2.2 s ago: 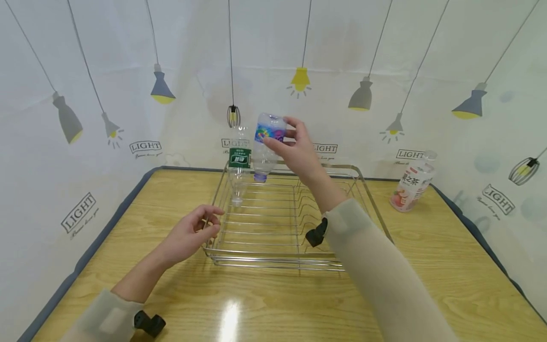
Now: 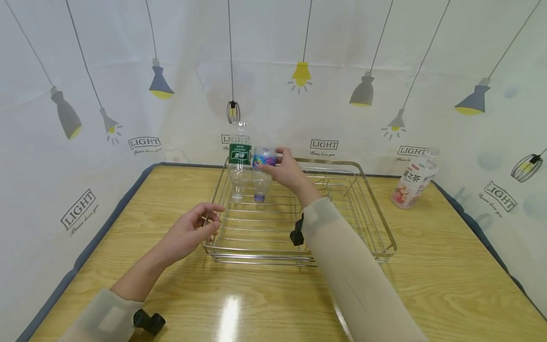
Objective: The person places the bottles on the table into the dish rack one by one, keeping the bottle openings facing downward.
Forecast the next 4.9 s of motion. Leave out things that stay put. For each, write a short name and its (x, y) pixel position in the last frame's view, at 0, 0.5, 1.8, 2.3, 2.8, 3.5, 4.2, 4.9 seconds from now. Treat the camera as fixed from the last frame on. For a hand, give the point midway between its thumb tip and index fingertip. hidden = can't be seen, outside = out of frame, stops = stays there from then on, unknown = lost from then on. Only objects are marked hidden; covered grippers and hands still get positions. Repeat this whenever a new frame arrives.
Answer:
right hand: (269, 157) (269, 158) (269, 157) (270, 152) (271, 137) (291, 132) (327, 160) (367, 169)

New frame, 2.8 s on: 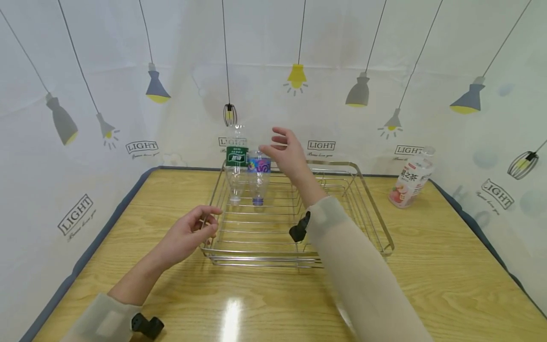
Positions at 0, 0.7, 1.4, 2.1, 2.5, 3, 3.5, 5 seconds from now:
pink and white peach tea bottle: (410, 180) (410, 180) (410, 180) (410, 180) (410, 180) (410, 180) (411, 180) (406, 165)
right hand: (268, 139) (287, 133) (323, 161) (363, 169) (410, 164) (427, 165) (417, 165) (406, 148)

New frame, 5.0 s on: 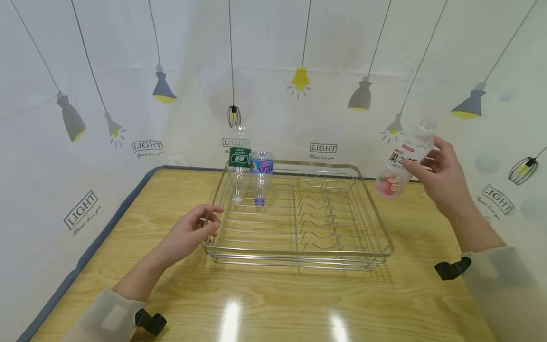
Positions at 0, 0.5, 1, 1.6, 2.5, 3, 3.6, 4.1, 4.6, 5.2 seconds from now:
pink and white peach tea bottle: (404, 161) (380, 165) (352, 177) (328, 191) (315, 203) (305, 196) (299, 194) (301, 194) (294, 200) (295, 200)
left hand: (225, 215) (224, 216) (213, 206) (262, 196) (299, 192) (286, 192) (270, 193) (272, 194) (286, 201) (290, 201)
right hand: (407, 151) (377, 157) (347, 167) (325, 180) (310, 195) (318, 193) (323, 196) (325, 195) (319, 199) (317, 195)

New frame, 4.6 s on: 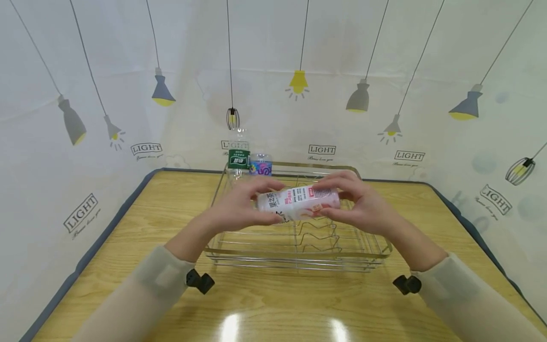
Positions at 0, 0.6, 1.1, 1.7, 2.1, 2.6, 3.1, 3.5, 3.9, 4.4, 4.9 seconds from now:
pink and white peach tea bottle: (292, 201) (293, 202) (285, 191) (286, 188) (292, 191) (292, 191) (292, 191) (299, 183) (306, 171) (308, 153) (301, 142)
left hand: (285, 202) (289, 202) (280, 190) (282, 185) (287, 186) (287, 186) (285, 185) (269, 191) (242, 195) (219, 203) (221, 217)
right hand: (317, 200) (315, 196) (324, 179) (305, 181) (299, 176) (297, 177) (294, 176) (304, 168) (312, 159) (313, 141) (307, 130)

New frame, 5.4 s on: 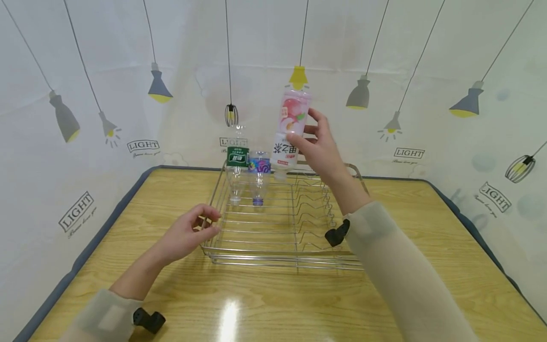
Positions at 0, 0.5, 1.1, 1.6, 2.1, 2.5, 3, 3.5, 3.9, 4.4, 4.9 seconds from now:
pink and white peach tea bottle: (290, 133) (273, 136) (268, 139) (275, 142) (282, 147) (282, 155) (284, 161) (282, 162) stops
right hand: (297, 123) (281, 125) (276, 129) (282, 132) (289, 138) (289, 145) (290, 150) (290, 151) (289, 152) stops

